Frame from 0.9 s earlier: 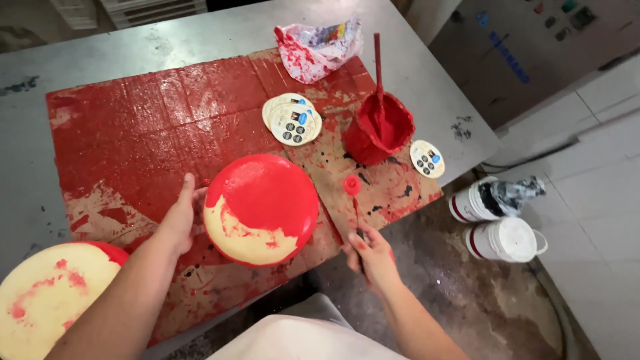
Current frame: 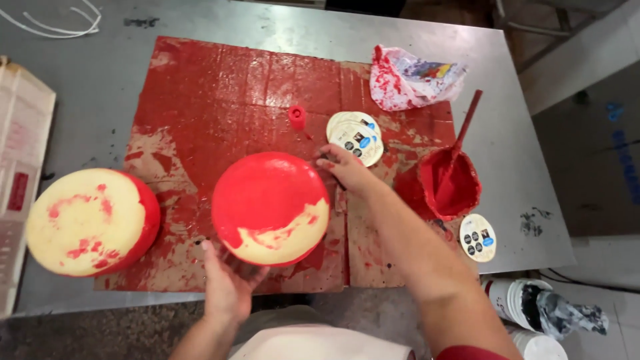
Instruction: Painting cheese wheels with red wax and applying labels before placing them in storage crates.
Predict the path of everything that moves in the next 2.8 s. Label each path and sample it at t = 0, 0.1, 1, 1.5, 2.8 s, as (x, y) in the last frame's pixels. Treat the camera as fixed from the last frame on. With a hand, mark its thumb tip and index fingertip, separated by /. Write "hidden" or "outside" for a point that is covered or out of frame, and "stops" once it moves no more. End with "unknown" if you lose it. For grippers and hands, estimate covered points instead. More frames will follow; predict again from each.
small red paint roller: (308, 135) (316, 130) (441, 188) (461, 179) (421, 209)
left hand: (204, 244)/(235, 234) (205, 241)/(238, 233) (196, 270)/(229, 274) (208, 282)/(236, 285) (232, 288)/(253, 288)
right hand: (317, 162)/(318, 156) (327, 157)/(326, 154) (476, 190)/(456, 192) (497, 192)/(483, 183) (433, 238)/(428, 217)

